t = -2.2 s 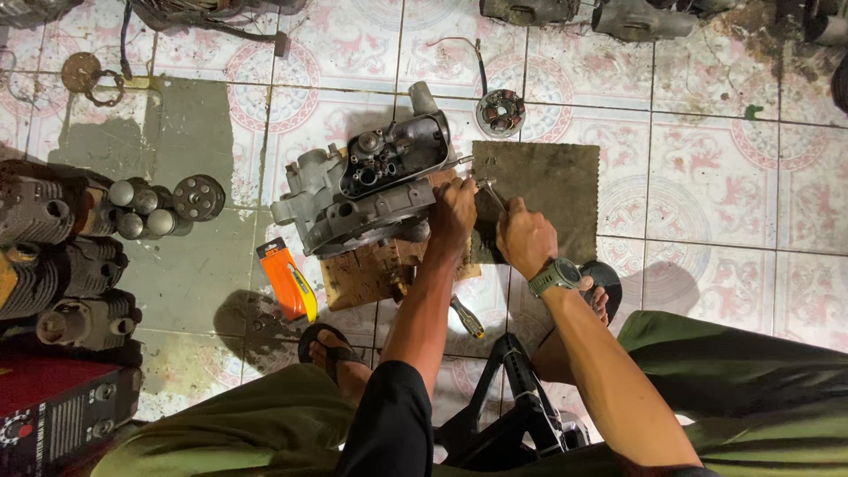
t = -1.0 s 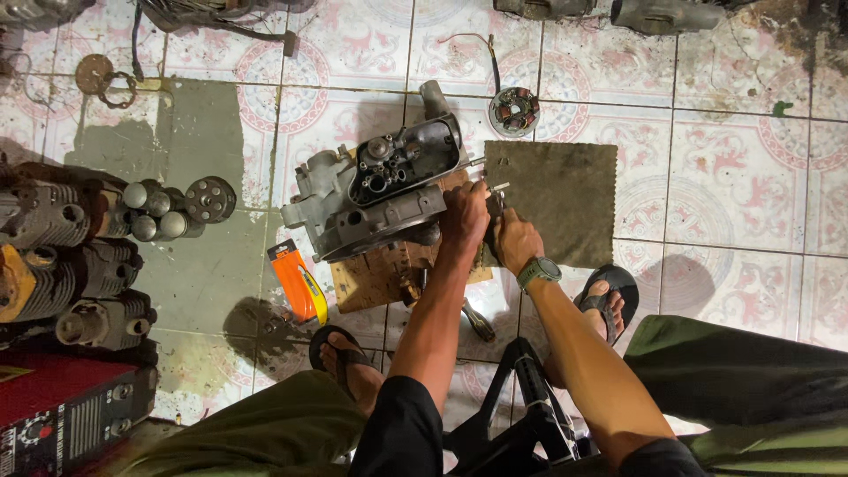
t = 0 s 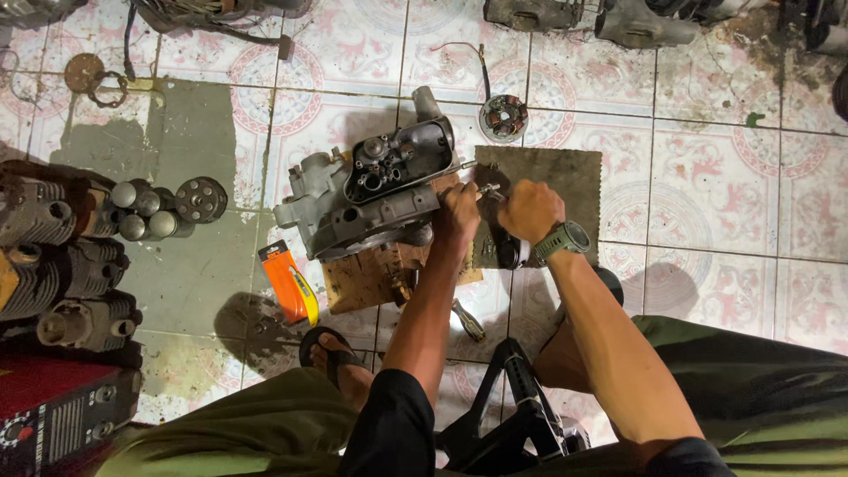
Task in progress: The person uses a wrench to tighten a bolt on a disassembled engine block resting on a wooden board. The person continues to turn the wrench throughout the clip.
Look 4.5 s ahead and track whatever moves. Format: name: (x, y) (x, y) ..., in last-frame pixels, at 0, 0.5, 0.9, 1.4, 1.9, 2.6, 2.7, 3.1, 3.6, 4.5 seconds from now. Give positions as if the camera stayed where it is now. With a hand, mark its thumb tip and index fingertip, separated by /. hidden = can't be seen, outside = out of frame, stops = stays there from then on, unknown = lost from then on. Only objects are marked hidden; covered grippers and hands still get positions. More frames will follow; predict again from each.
right hand: (506, 202)/(521, 207) (499, 213)/(505, 221) (509, 236)/(521, 233) (505, 206)/(523, 209) (507, 214)/(511, 220) (512, 231)/(528, 224) (515, 212)/(534, 213) (509, 187)/(514, 195) (505, 210)/(502, 210) (507, 216)/(529, 212)

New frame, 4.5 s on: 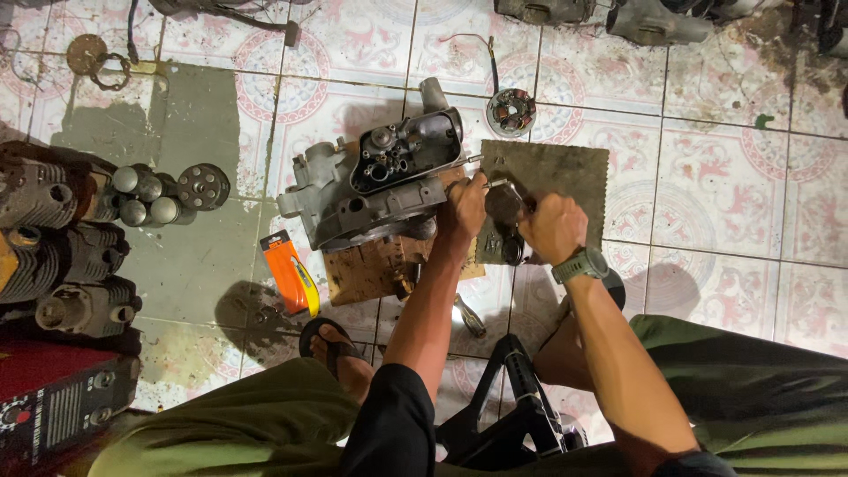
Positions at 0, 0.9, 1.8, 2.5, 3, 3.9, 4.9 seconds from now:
metal socket wrench: (514, 193) (502, 196) (514, 192) (498, 186) (504, 196) (508, 190) (502, 198)
left hand: (484, 200)/(480, 199) (485, 187)/(485, 188) (485, 196)/(483, 195) (487, 194)/(482, 197) (487, 190)/(482, 195) (485, 193)/(481, 195) (483, 180)/(481, 191)
right hand: (515, 217)/(538, 214) (516, 210)/(517, 219) (522, 219)/(534, 205) (510, 178)/(519, 182) (515, 202)/(519, 212) (528, 201)/(534, 206) (496, 217)/(510, 209)

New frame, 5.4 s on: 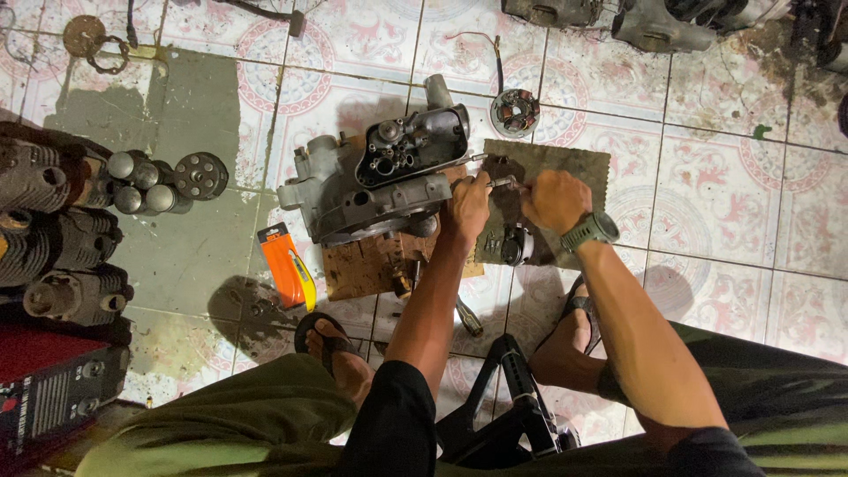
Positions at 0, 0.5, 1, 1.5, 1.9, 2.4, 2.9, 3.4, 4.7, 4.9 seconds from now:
right hand: (527, 192)/(544, 197) (513, 183)/(527, 181) (511, 202)/(513, 210) (529, 221)/(549, 217) (518, 189)/(543, 193) (518, 180)/(528, 181) (510, 217)/(516, 218) (536, 183)/(541, 196) (501, 222)/(517, 213) (520, 222)/(533, 215)

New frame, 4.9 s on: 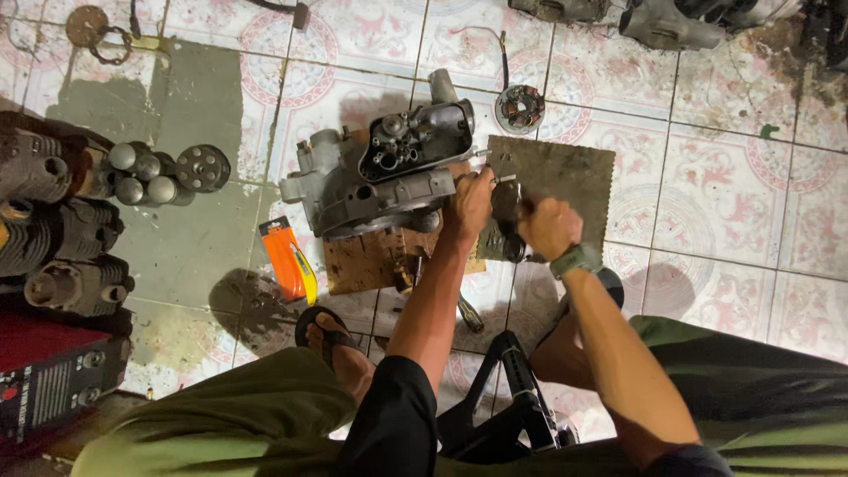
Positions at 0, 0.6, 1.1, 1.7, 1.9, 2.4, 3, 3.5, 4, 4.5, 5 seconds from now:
metal socket wrench: (518, 192) (507, 177) (511, 184) (520, 182) (518, 176) (503, 175) (507, 186) (522, 184) (511, 173) (505, 176) (507, 185)
right hand: (522, 220)/(535, 212) (523, 175)/(531, 175) (514, 199)/(527, 203) (536, 207)/(554, 202) (536, 178)/(550, 179) (522, 142)/(532, 147) (506, 212)/(525, 200) (528, 213)/(542, 210) (524, 177)/(538, 173) (524, 181)/(531, 176) (517, 200)/(520, 206)

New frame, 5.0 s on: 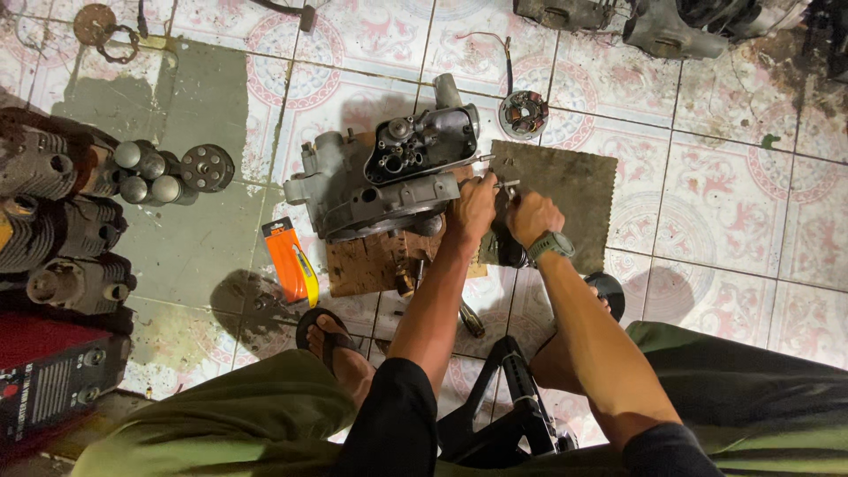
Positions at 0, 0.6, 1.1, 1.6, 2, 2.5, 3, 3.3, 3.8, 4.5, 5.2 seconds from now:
metal socket wrench: (511, 192) (523, 186) (512, 182) (516, 190) (513, 192) (512, 192) (528, 187) (522, 184) (515, 186) (514, 195) (518, 185)
right hand: (521, 207)/(524, 213) (538, 192)/(555, 195) (536, 161)/(540, 166) (523, 209)/(534, 211) (508, 217)/(527, 209) (509, 205)/(516, 202) (539, 205)/(543, 201) (540, 190)/(545, 193) (529, 198)/(537, 200) (520, 222)/(533, 216) (532, 181)/(546, 188)

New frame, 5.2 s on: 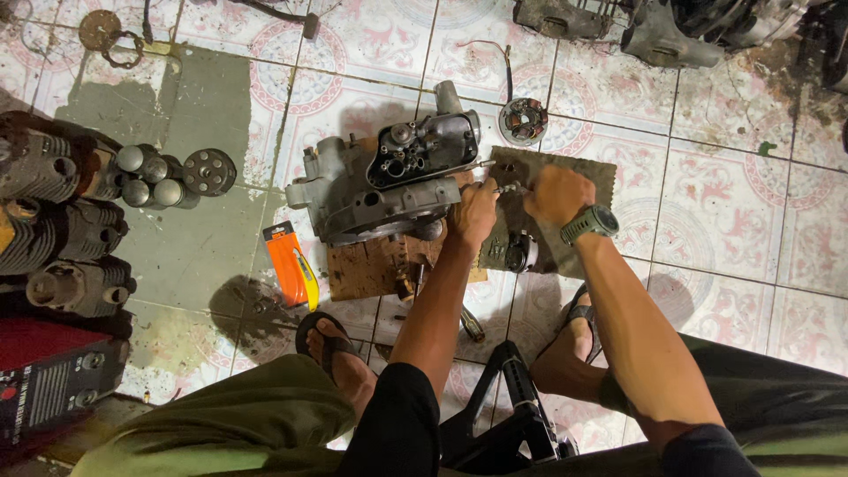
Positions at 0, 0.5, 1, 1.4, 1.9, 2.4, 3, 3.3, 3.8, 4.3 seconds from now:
right hand: (530, 186)/(544, 192) (522, 210)/(533, 211) (510, 212)/(527, 217) (548, 218)/(555, 217) (523, 197)/(537, 206) (522, 212)/(531, 215) (526, 220)/(535, 219) (535, 218)/(544, 217) (524, 197)/(536, 203) (517, 215)/(528, 211)

